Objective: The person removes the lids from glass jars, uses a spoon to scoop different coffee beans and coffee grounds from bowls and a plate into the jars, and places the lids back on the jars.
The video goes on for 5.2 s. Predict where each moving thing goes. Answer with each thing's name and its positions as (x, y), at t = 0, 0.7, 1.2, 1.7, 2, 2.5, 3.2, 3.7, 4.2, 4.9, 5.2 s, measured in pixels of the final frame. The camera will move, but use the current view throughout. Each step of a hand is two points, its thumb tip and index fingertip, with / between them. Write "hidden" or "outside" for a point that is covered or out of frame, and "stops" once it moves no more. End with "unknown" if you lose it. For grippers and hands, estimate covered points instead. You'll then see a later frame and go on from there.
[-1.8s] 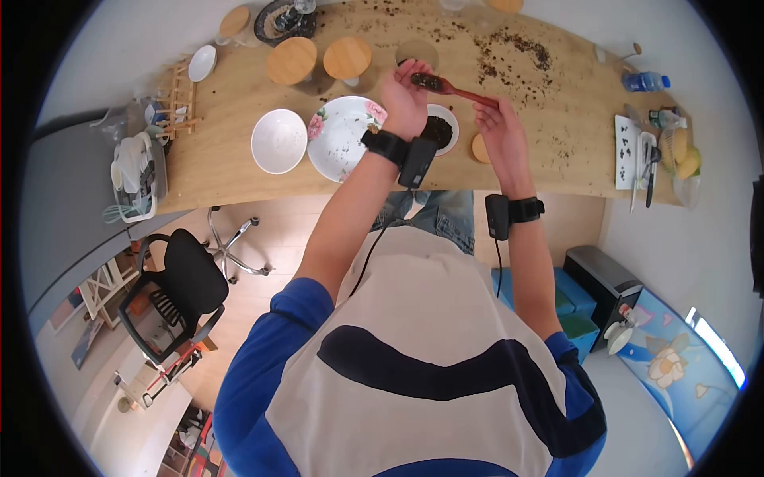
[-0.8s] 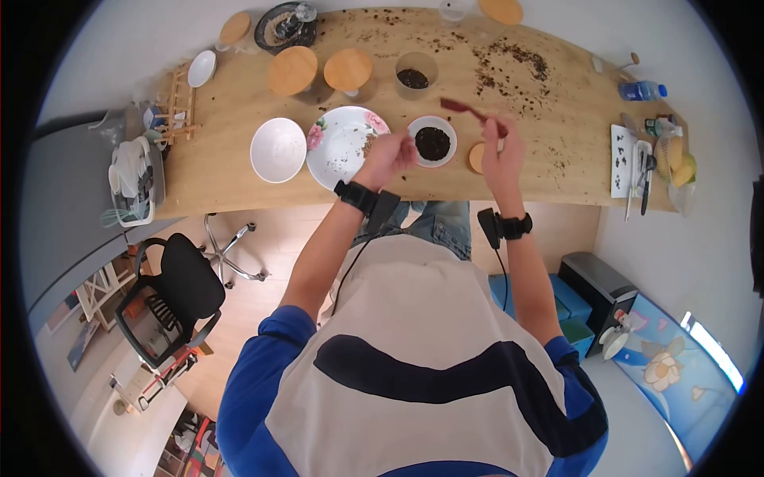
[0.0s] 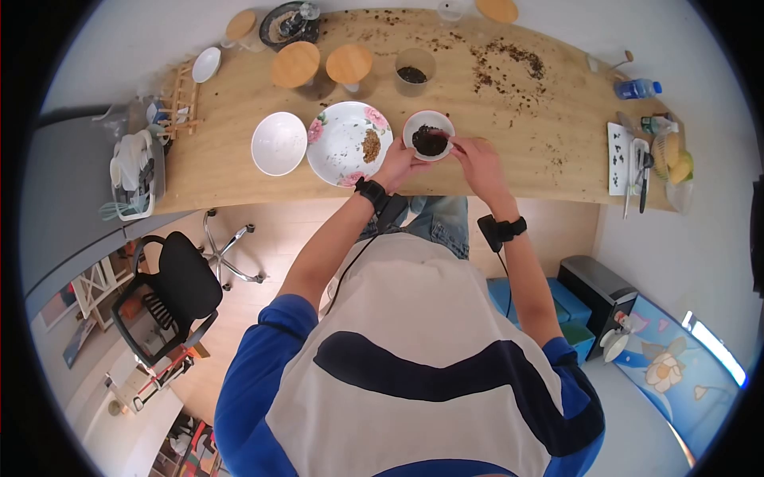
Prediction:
reddish-brown wooden spoon: (444, 137) (441, 137) (435, 126) (439, 127) (438, 126) (446, 129) (458, 127) (449, 78) (426, 75) (437, 136) (431, 138)
left hand: (417, 149)/(422, 137) (407, 137)/(398, 119) (407, 136)/(399, 120) (408, 136)/(405, 126) (403, 137)/(403, 118) (401, 143)/(403, 126) (395, 121)/(395, 129) (395, 50)/(418, 44) (387, 26)/(411, 31) (412, 153)/(417, 163) (416, 146)/(425, 144)
right hand: (453, 150)/(456, 140) (474, 135)/(462, 138) (470, 127)/(456, 127) (479, 130)/(463, 130) (483, 129)/(466, 129) (490, 133)/(474, 133) (503, 134)/(485, 131) (500, 86)/(479, 85) (441, 82)/(445, 75) (442, 159)/(444, 147) (440, 162)/(440, 149)

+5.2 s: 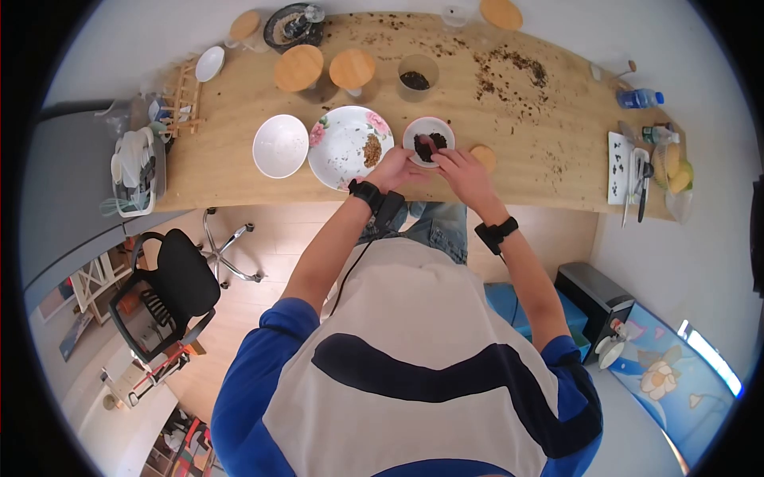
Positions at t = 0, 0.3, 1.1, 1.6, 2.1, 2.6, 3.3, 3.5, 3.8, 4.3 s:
reddish-brown wooden spoon: (432, 145) (431, 146) (433, 138) (433, 136) (435, 126) (424, 129) (434, 131) (429, 133) (427, 126) (435, 128)
small red bowl with white inside: (429, 142) (428, 142) (424, 135) (421, 130) (413, 126) (414, 127) (407, 123) (406, 123) (407, 125) (413, 124)
left hand: (416, 153)/(426, 150) (416, 151)/(422, 137) (407, 142)/(408, 127) (404, 136)/(406, 120) (397, 134)/(396, 114) (396, 134)/(395, 114) (398, 133)/(392, 112) (399, 134)/(389, 110) (400, 137)/(391, 113) (396, 137)/(399, 117)
right hand: (440, 170)/(440, 156) (442, 171)/(442, 158) (444, 162)/(442, 148) (446, 156)/(445, 143) (446, 147)/(446, 136) (435, 154)/(433, 140) (458, 131)/(454, 132) (460, 128)/(449, 133) (461, 122)/(447, 126) (474, 130)/(459, 129)

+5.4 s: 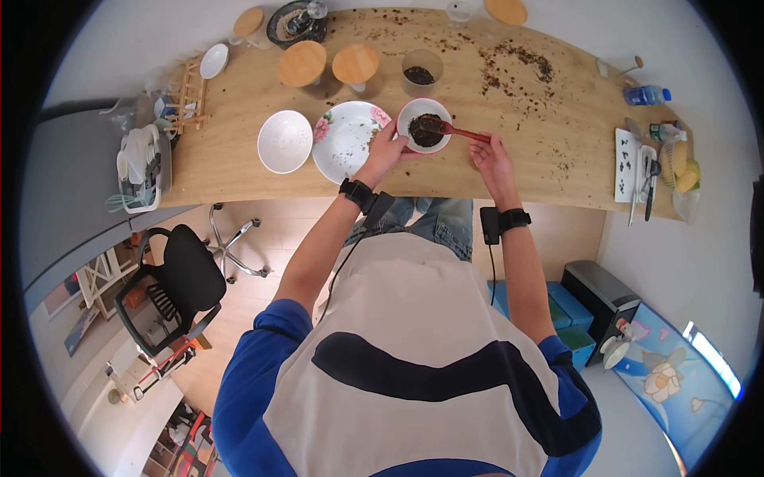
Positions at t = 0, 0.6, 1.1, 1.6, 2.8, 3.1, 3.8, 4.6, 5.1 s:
reddish-brown wooden spoon: (455, 131) (465, 139) (462, 138) (461, 92) (440, 136) (435, 135) (447, 130) (437, 121) (444, 121)
small red bowl with white inside: (424, 125) (432, 135) (435, 136) (435, 136) (435, 136) (431, 137) (433, 137) (427, 122) (425, 122)
left hand: (406, 140)/(411, 120) (416, 142)/(421, 129) (402, 126)/(396, 131) (397, 67)/(417, 59) (414, 134)/(414, 154) (422, 136)/(431, 137) (416, 141)/(416, 126) (409, 128)/(410, 107) (406, 128)/(407, 108)
right hand: (498, 135)/(481, 133) (505, 146)/(490, 143) (504, 144)/(488, 142) (508, 101)/(492, 98) (447, 159)/(447, 148) (443, 156)/(444, 147) (458, 145)/(458, 137) (448, 146)/(448, 134) (453, 146)/(452, 133)

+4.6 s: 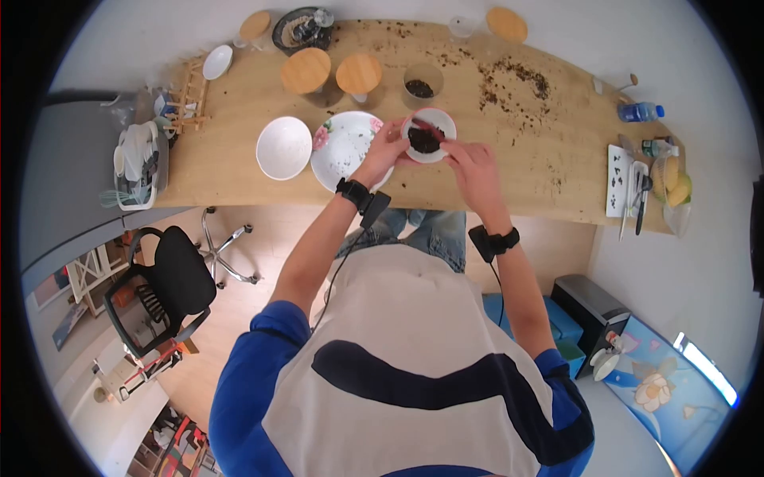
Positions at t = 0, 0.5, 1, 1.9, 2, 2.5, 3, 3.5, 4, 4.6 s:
reddish-brown wooden spoon: (437, 134) (443, 135) (455, 135) (441, 135) (442, 136) (450, 140) (452, 142) (456, 150) (460, 155) (454, 127)
small red bowl with white inside: (427, 135) (425, 135) (420, 130) (427, 133) (429, 135) (427, 135) (428, 136) (429, 146) (432, 152) (439, 152)
left hand: (408, 140)/(410, 120) (406, 140)/(407, 120) (404, 139)/(402, 115) (409, 144)/(406, 117) (410, 145)/(409, 120) (406, 144)/(411, 124) (407, 145)/(411, 126) (411, 151)/(415, 137) (415, 159)/(419, 150) (410, 96)/(429, 93)
right hand: (446, 159)/(446, 147) (451, 159)/(451, 146) (467, 148)/(468, 141) (478, 138)/(463, 137) (480, 140)/(465, 138) (493, 144)/(477, 143) (497, 145)/(481, 144) (499, 153)/(485, 152) (501, 161)/(486, 158) (501, 133)/(485, 132)

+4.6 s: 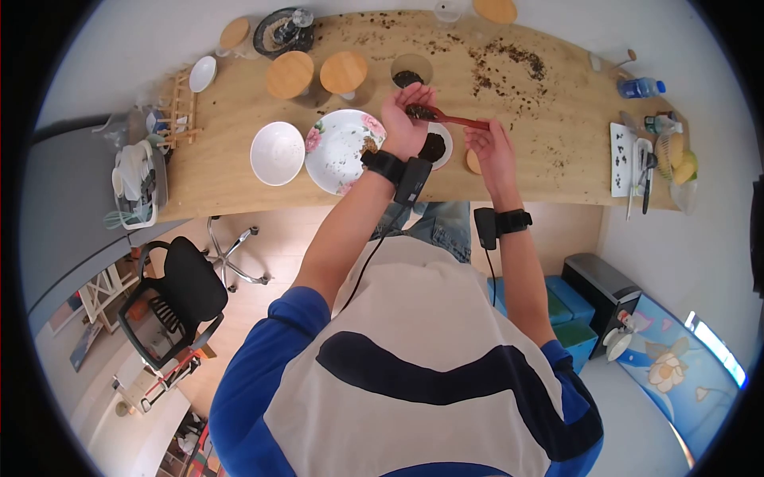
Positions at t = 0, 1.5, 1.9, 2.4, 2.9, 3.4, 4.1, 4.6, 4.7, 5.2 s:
reddish-brown wooden spoon: (446, 118) (435, 147) (438, 140) (437, 133) (431, 138) (434, 138) (435, 127) (441, 131) (442, 132) (451, 148)
small red bowl with white inside: (433, 145) (426, 145) (428, 142) (426, 133) (423, 130) (408, 129) (415, 131) (412, 129) (412, 131) (427, 146)
left hand: (398, 90)/(417, 85) (408, 146)/(421, 154) (415, 146)/(420, 134) (409, 137)/(411, 125) (406, 134)/(408, 120) (400, 130)/(390, 117) (397, 132)/(393, 118) (391, 129)/(396, 122) (391, 131)/(397, 125) (407, 144)/(413, 143)
right hand: (496, 121)/(480, 121) (443, 170)/(443, 157) (448, 163)/(447, 151) (450, 155)/(448, 142) (448, 156)/(446, 143) (466, 133)/(457, 137) (479, 129)/(461, 129) (488, 132)/(470, 132) (488, 132)/(470, 133) (490, 147)/(475, 148)

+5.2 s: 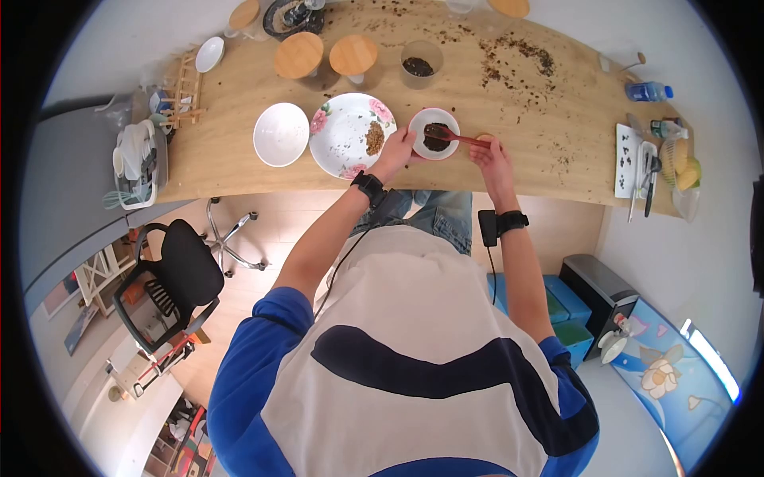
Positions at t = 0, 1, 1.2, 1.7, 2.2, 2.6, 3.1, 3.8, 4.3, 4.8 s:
reddish-brown wooden spoon: (457, 137) (446, 56) (455, 65) (447, 131) (442, 125) (442, 123) (443, 128) (442, 116) (450, 121) (456, 127)
small red bowl with white inside: (433, 134) (433, 134) (433, 134) (436, 132) (431, 121) (424, 118) (418, 115) (421, 119) stops
left hand: (414, 131)/(420, 130) (412, 129)/(415, 137) (413, 130)/(417, 129) (414, 132)/(416, 122) (409, 126)/(408, 111) (404, 124)/(402, 108) (409, 127)/(401, 104) (406, 128)/(402, 110) (404, 126)/(401, 112) (405, 128)/(407, 116)
right hand: (497, 138)/(482, 138) (468, 66)/(465, 62) (472, 84)/(472, 76) (461, 157)/(463, 144) (453, 156)/(452, 138) (452, 150)/(453, 135) (471, 126)/(462, 128) (485, 122)/(467, 121) (494, 126)/(475, 125) (498, 133)/(480, 130)

